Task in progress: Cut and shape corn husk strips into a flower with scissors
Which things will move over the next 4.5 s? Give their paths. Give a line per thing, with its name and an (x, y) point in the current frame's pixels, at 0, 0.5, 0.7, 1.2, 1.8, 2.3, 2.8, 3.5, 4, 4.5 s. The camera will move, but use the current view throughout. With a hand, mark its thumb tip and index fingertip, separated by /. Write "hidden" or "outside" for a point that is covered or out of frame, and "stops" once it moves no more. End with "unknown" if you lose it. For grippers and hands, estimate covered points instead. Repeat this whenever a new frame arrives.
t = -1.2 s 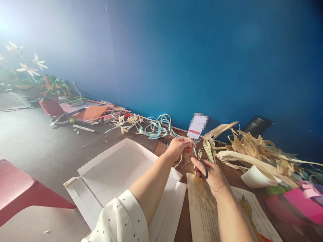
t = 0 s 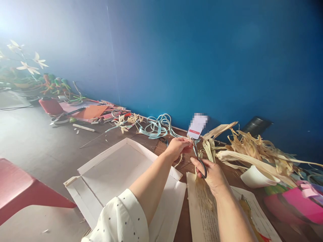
black-handled scissors: (198, 159) (199, 157) (207, 157) (213, 157) (213, 156) (208, 156) (214, 156) stops
tied corn husk bundle: (197, 177) (198, 177) (200, 175) (200, 171) stops
left hand: (195, 140)/(192, 143) (194, 140)/(192, 143) (196, 142)/(193, 144) (203, 154)/(197, 154) (202, 154)/(197, 155) (197, 143)/(195, 144) (203, 154)/(199, 154) (201, 151)/(198, 151) (202, 151)/(197, 150) (203, 159)/(198, 157)
right hand: (191, 161)/(193, 162) (192, 160)/(194, 160) (198, 157)/(199, 153) (202, 155)/(204, 151) (203, 155)/(205, 151) (201, 155)/(200, 151) (204, 154)/(208, 149) (204, 155)/(209, 150) (205, 155)/(210, 149) (203, 155)/(206, 149)

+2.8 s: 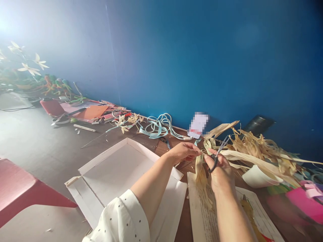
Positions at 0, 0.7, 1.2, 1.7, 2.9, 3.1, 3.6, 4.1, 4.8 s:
black-handled scissors: (216, 156) (216, 156) (216, 156) (216, 155) (224, 156) (219, 155) (219, 156) (220, 155) (215, 156)
left hand: (204, 154)/(200, 153) (202, 151)/(199, 151) (202, 150)/(198, 150) (204, 158)/(199, 157) (201, 151)/(197, 149) (203, 153)/(200, 151) (204, 158)/(201, 157) (207, 153)/(202, 153) (204, 146)/(199, 148)

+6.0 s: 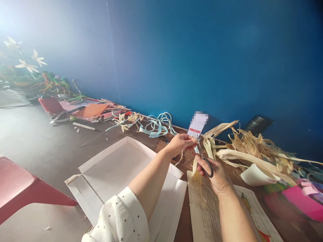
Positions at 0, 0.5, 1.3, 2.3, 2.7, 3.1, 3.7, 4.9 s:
black-handled scissors: (202, 158) (202, 158) hidden (211, 156) (211, 156) (203, 157) stops
left hand: (199, 140)/(195, 143) (199, 140)/(195, 143) (204, 152)/(200, 151) (204, 146)/(200, 147) (203, 145)/(201, 147) (199, 142)/(195, 146) stops

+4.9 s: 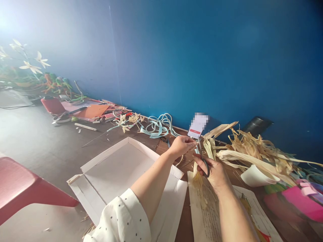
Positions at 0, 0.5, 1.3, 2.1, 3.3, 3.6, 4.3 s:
black-handled scissors: (202, 157) (202, 158) (203, 159) hidden (230, 173) (245, 173) (218, 161)
tied corn husk bundle: (197, 175) (199, 174) (198, 171) (197, 170) (209, 181) (208, 184) (204, 172)
left hand: (199, 143)/(196, 145) (201, 144)/(197, 146) (203, 146)/(201, 144) (202, 149)/(198, 149) (225, 158)/(228, 157) (208, 174)/(207, 167) (194, 171)/(193, 170)

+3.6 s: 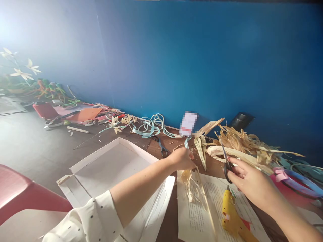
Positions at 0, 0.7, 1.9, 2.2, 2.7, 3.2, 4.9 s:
black-handled scissors: (227, 165) (205, 156) (209, 167) stops
tied corn husk bundle: (188, 175) (187, 166) (174, 140) (174, 140) (174, 140) (174, 140) (171, 146)
left hand: (194, 167)/(194, 161) (183, 167)/(182, 166) (175, 148)/(176, 145) (175, 148)/(177, 146) (187, 155)/(188, 152) (196, 173)/(196, 167) (167, 150)/(167, 152)
right hand: (226, 170)/(224, 160) (205, 156)/(206, 158) (209, 191)/(211, 201) (208, 198)/(206, 204) (205, 185)/(203, 189) (207, 173)/(205, 174) unknown

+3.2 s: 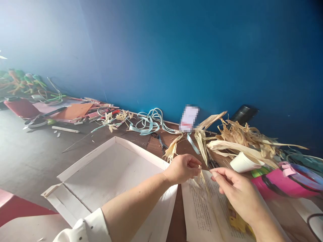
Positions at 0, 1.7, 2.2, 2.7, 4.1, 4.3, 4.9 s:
black-handled scissors: (212, 163) (212, 163) (212, 163) (212, 163) (219, 157) (223, 151) (215, 151)
tied corn husk bundle: (172, 147) (174, 144) (172, 134) (171, 134) (170, 120) (167, 116) (150, 118)
left hand: (201, 172)/(201, 165) (168, 147)/(168, 149) (167, 139)/(167, 141) (167, 139)/(166, 141) (166, 132)/(165, 131) (163, 128)/(163, 130) (163, 128)/(161, 128)

